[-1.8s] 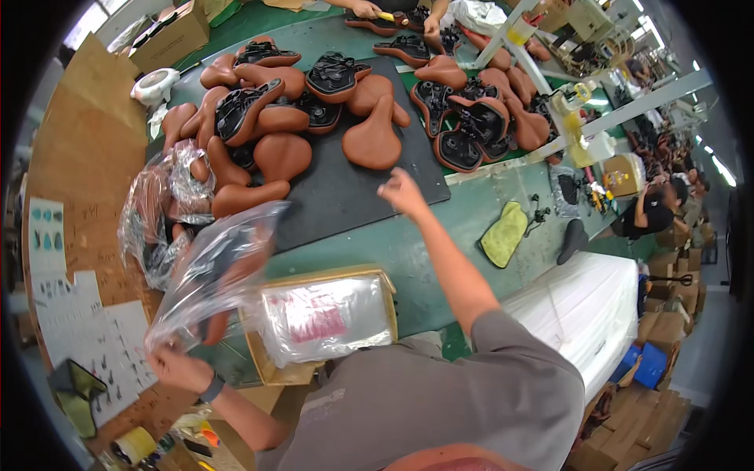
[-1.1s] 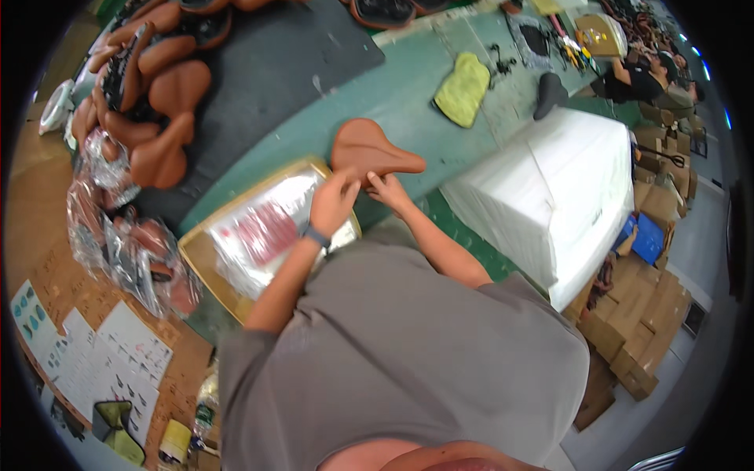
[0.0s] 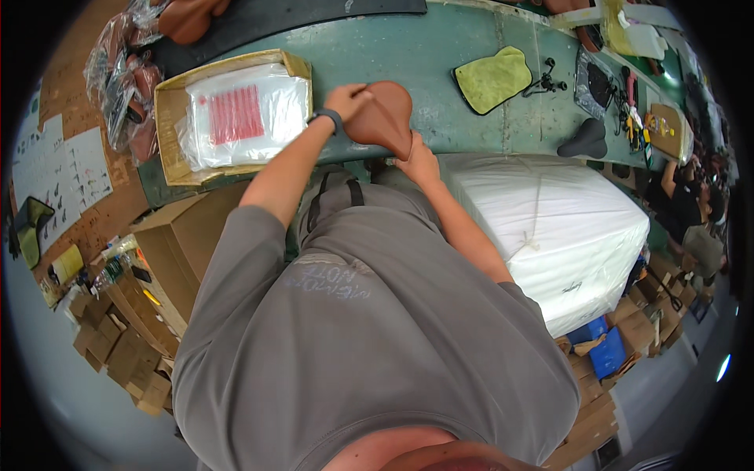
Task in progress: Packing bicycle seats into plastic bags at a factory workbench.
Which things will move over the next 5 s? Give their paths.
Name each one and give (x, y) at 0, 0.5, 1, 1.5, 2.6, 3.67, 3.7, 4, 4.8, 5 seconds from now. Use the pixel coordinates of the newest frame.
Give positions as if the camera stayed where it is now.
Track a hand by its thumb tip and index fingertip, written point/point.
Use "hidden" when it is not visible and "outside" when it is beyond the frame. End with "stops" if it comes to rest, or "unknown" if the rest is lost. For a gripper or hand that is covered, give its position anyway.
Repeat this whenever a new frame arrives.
brown bicycle seat: (383, 117) (380, 112) (381, 112) (380, 144) (177, 105) (129, 161) stops
clear plastic bag: hidden hidden hidden (268, 102) (225, 117) (133, 160) stops
brown bicycle seat: (186, 19) (186, 19) (186, 19) (186, 19) (186, 19) (186, 28) (186, 31) (177, 68) (405, 153) (407, 137)
clear plastic bag: hidden hidden hidden hidden hidden hidden hidden (245, 119) (265, 106) (261, 105)
left hand: (376, 102)/(365, 84) (367, 105)/(349, 82) (347, 95)/(345, 95) (290, 110)/(291, 112) (130, 198)/(131, 195) (120, 165)/(117, 160) (132, 157)/(132, 151) (202, 135)/(208, 131) (294, 108)/(294, 108) (260, 115)/(268, 113)
right hand: (396, 161)/(413, 131) (394, 156)/(408, 130) (402, 149)/(416, 111) (379, 154)/(373, 162) (154, 181)/(162, 161) (202, 32)/(207, 15) (196, 43)/(206, 24) (174, 95)/(171, 114) (387, 173)/(394, 174) (390, 162)/(392, 163)

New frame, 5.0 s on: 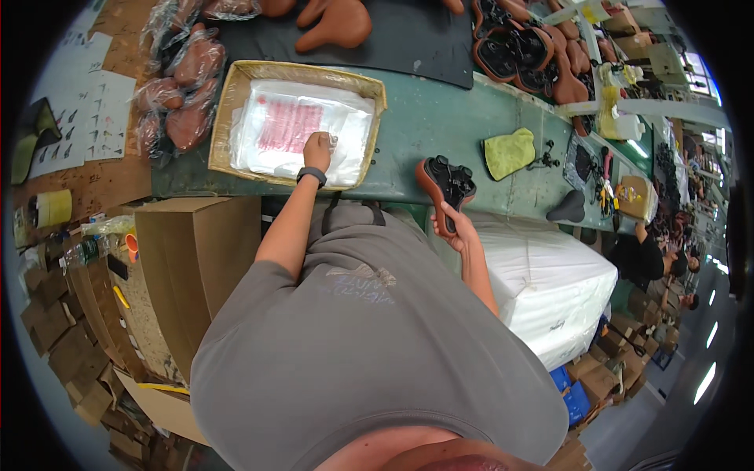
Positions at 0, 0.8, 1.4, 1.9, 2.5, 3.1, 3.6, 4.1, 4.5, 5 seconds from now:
brown bicycle seat: (447, 188) (357, 93) (263, 56) (158, 58) (158, 58) (158, 58) (158, 58) hidden hidden hidden
clear plastic bag: (300, 130) (295, 126) (242, 63) (156, 58) (156, 58) (156, 58) (156, 58) hidden hidden hidden
brown bicycle seat: hidden hidden (365, 66) (420, 116) (436, 187) (333, 111) (333, 119) (196, 44) (210, 61) (210, 61)
clear plastic bag: hidden hidden hidden (302, 133) (307, 135) (278, 127) (286, 106) (179, 54) (207, 62) (207, 62)
brown bicycle seat: hidden hidden hidden (459, 94) (459, 94) (459, 94) (459, 94) (470, 87) (449, 93) (430, 167)
left hand: (324, 134)/(328, 136) (225, 150)/(232, 151) (152, 48)/(154, 46) (352, 123)/(348, 124) (357, 144)/(354, 144) (307, 142)/(312, 143) (263, 108)/(269, 105) (128, 56)/(121, 65) (344, 117)/(340, 117) (359, 141)/(354, 139)
right hand: (442, 204)/(437, 207) (324, 150)/(315, 131) (382, 73)/(393, 64) (409, 147)/(439, 129) (417, 209)/(431, 207) (329, 149)/(325, 139) (339, 156)/(348, 104) (463, 112)/(500, 102) (446, 128)/(479, 113) (435, 206)/(419, 193)

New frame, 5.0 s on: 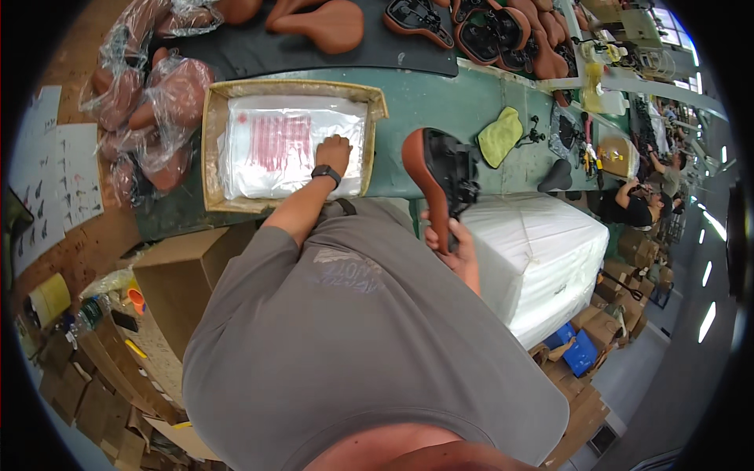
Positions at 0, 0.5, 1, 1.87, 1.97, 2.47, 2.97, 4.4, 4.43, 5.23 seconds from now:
brown bicycle seat: (441, 179) (380, 142) (367, 97) (120, 95) (119, 158) stops
clear plastic bag: (292, 146) (286, 145) (284, 160) (113, 117) (119, 165) stops
brown bicycle seat: (416, 16) (416, 16) (416, 16) (414, 18) (408, 16) (425, 39) (463, 177) (296, 145) (297, 143) (411, 25)
clear plastic bag: hidden hidden hidden hidden hidden hidden (298, 151) (243, 176) (242, 176) (314, 36)
left hand: (350, 149)/(344, 148) (299, 148)/(308, 149) (195, 206)/(201, 199) (79, 146)/(76, 151) (121, 132)/(108, 144) (460, 154)/(474, 124) (365, 100)/(355, 105) (310, 190)/(314, 188) (308, 189)/(314, 187) (249, 81)/(258, 77)
right hand: (453, 220)/(432, 205) (386, 195)/(374, 171) (361, 186)/(336, 153) (425, 42)/(451, 26) (415, 42)/(441, 23) (455, 69)/(409, 69) (497, 214)/(424, 216) (316, 181)/(313, 167) (320, 179)/(317, 166) (400, 87)/(385, 84)

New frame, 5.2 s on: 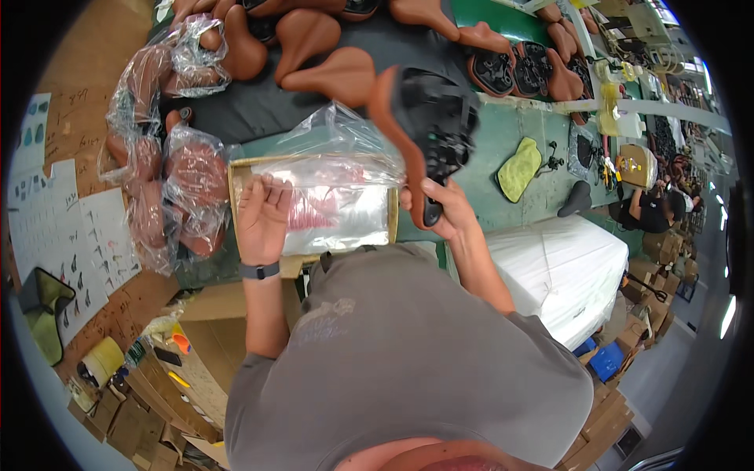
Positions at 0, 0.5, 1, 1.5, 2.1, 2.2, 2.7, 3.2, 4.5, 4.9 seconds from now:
brown bicycle seat: (426, 130) (271, 84) (160, 89) hidden hidden hidden hidden hidden hidden hidden
clear plastic bag: (330, 155) (254, 86) (155, 94) hidden hidden hidden hidden hidden hidden hidden
brown bicycle seat: (338, 77) (338, 77) (382, 94) (446, 239) (517, 252) (514, 230) (462, 201) (529, 182) stops
green and gray cloth: (518, 168) (518, 168) (518, 168) (518, 168) (518, 168) (518, 168) (514, 166) (580, 211) (621, 171) (644, 175)
left hand: (272, 186)/(281, 179) (215, 118)/(208, 106) (280, 191)/(272, 173) (412, 236)/(412, 197) (460, 271)/(457, 229) (473, 264)/(467, 224) (459, 212)/(449, 205) (538, 196)/(523, 164) (608, 170)/(605, 152) (626, 164)/(624, 149)
right hand: (419, 185)/(404, 173) (300, 100)/(289, 115) (343, 104)/(349, 81) (525, 295)/(589, 248) (574, 297)/(600, 257) (563, 257)/(566, 220) (514, 171)/(522, 176) (579, 215)/(577, 192) (618, 182)/(615, 174) (642, 182)/(639, 174)

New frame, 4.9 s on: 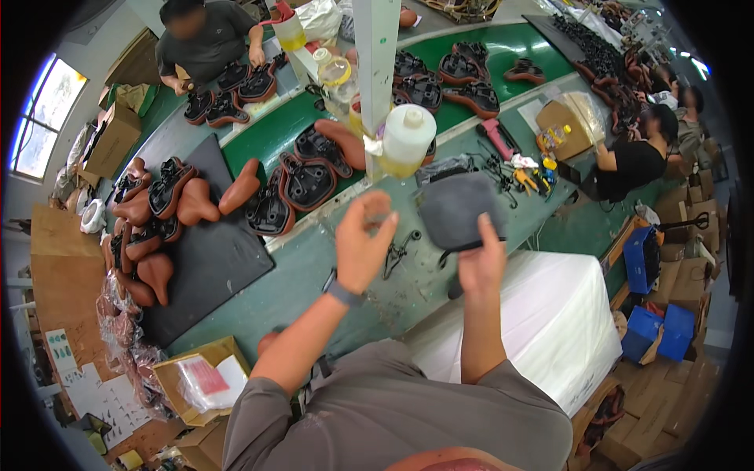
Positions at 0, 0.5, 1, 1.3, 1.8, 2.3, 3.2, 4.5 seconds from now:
brown bicycle seat: (270, 343) (270, 343) (270, 343) (270, 343) (270, 343) (273, 347) (280, 379) (299, 379)
green and gray cloth: (462, 211) (411, 112) (407, 114) (406, 115) (402, 120) (374, 263) (310, 337) (294, 335)
left hand: (402, 228)/(392, 202) (410, 142)/(390, 126) (407, 142)/(391, 128) (406, 143)/(390, 129) (409, 157)/(385, 133) (290, 350)/(275, 342) (290, 371)/(297, 371) (296, 381)/(301, 380)
right hand: (484, 215)/(480, 200) (419, 152)/(401, 118) (418, 152)/(401, 118) (420, 154)/(399, 119) (423, 158)/(410, 123) (421, 254)/(406, 238) (324, 337)/(320, 327) (311, 339)/(303, 335)

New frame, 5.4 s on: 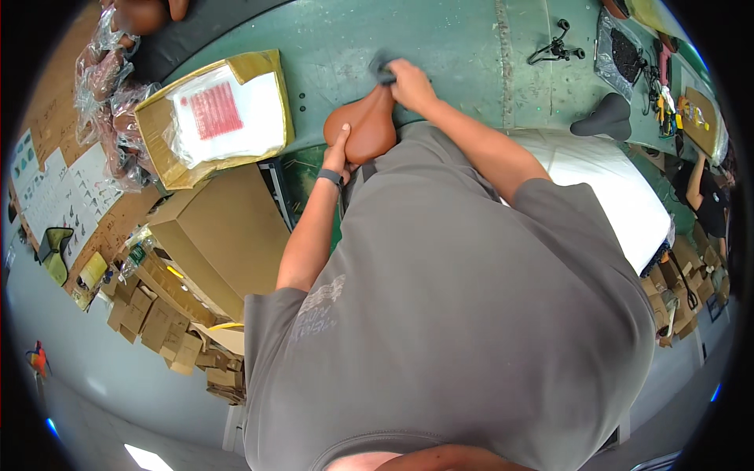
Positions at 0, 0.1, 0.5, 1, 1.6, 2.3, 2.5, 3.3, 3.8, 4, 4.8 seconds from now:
brown bicycle seat: (364, 126) (363, 130) (361, 126) (366, 117) (358, 119) (350, 123) (359, 112) (355, 120) (355, 100) (352, 89) (347, 121)
green and gray cloth: (384, 67) (387, 96) (382, 88) (397, 57) (380, 60) (404, 71) (420, 79) (358, 75) (382, 46) (430, 27) (372, 53)
left hand: (348, 125)/(353, 134) (350, 128)/(355, 136) (368, 136)/(339, 129) (365, 135)/(342, 128) (353, 128)/(342, 120) (342, 134)/(325, 129) (363, 114)/(316, 85) (373, 100)/(349, 91) (372, 93)/(347, 79) (360, 85)/(334, 65) (259, 105)/(258, 103)
right hand: (398, 85)/(391, 72) (396, 99)/(384, 89) (399, 91)/(393, 78) (404, 72)/(405, 63) (394, 73)/(390, 62) (407, 54)/(404, 55) (427, 58)/(419, 57) (364, 85)/(348, 71) (380, 22)/(379, 32) (444, 19)/(466, 17) (368, 138)/(370, 104)

